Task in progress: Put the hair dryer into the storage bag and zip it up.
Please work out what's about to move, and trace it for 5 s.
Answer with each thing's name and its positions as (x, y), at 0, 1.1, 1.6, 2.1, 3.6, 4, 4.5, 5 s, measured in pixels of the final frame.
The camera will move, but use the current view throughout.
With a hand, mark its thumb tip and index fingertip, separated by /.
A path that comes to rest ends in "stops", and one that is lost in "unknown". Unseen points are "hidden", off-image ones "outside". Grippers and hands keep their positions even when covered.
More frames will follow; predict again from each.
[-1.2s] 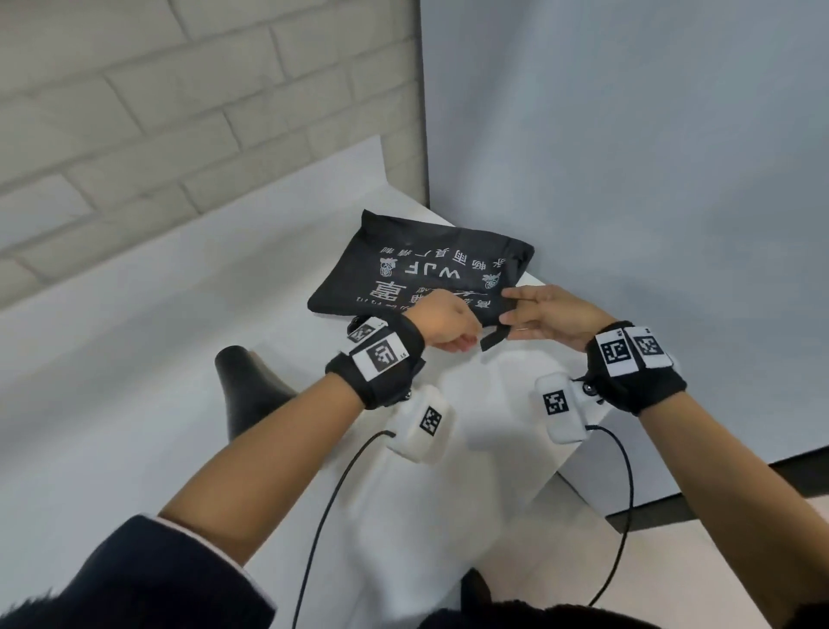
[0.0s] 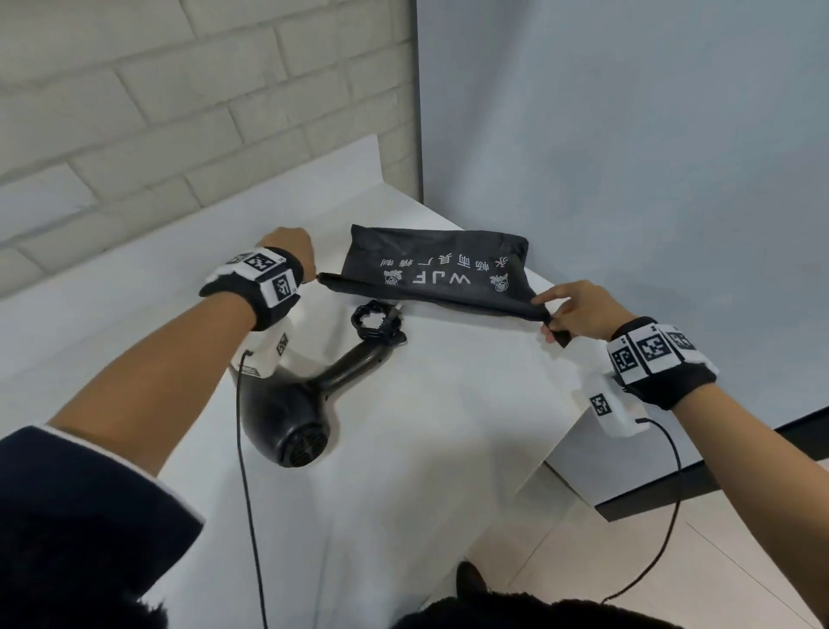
black zippered storage bag with white print: (438, 270) (411, 269) (387, 277) (395, 285) (393, 285) (404, 289) (391, 300) (370, 308)
black hair dryer with coiled cord: (295, 409) (251, 450) outside (244, 558) (319, 454) (333, 413) (322, 429) (326, 394)
left hand: (306, 273)/(301, 275) (304, 488)/(305, 399) (341, 535)/(313, 491) (353, 429)/(325, 382) (414, 377)/(398, 350) (385, 335)/(358, 331) (287, 459)/(291, 424) (344, 414)/(311, 403)
right hand: (559, 325)/(534, 309) (463, 318)/(471, 320) (444, 314)/(429, 301) (444, 343)/(425, 298) (455, 353)/(413, 294) (451, 363)/(412, 307) (457, 366)/(425, 315) (465, 367)/(420, 311)

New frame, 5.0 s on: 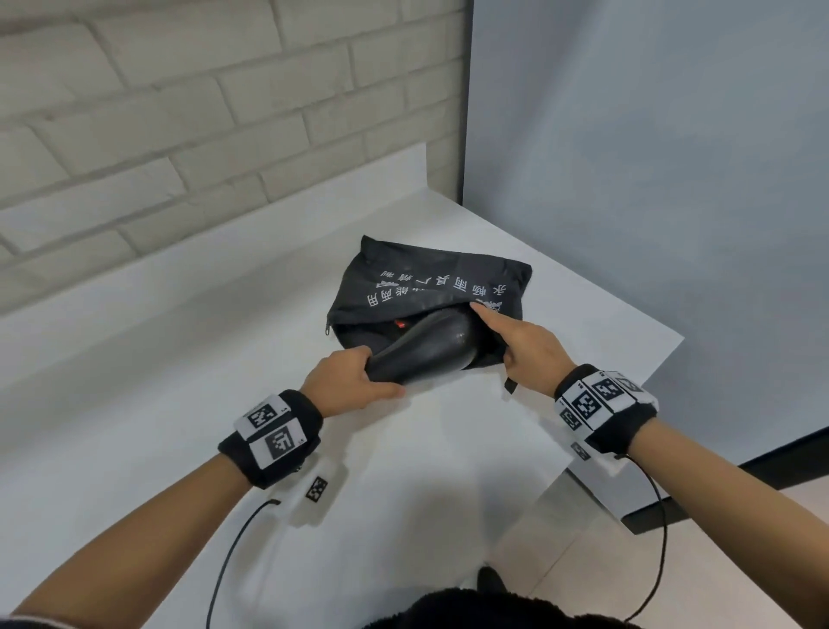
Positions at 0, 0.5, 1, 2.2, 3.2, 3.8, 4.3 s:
black zippered storage bag with white print: (430, 293) (418, 296) (420, 299) (432, 292) (446, 302) (437, 306) (428, 311)
black hair dryer with coiled cord: (422, 345) (439, 332) (456, 367) hidden hidden hidden hidden
left hand: (406, 386)/(373, 376) (479, 354)/(451, 340) (449, 386)/(443, 353) (340, 332)/(331, 354) (395, 360)/(388, 378) (365, 379)/(361, 386) (343, 376)/(337, 383)
right hand: (517, 351)/(476, 297) (480, 353)/(446, 298) (502, 360)/(491, 314) (411, 345)/(408, 351) (399, 380)/(402, 391) (487, 352)/(493, 358) (545, 339)/(550, 349)

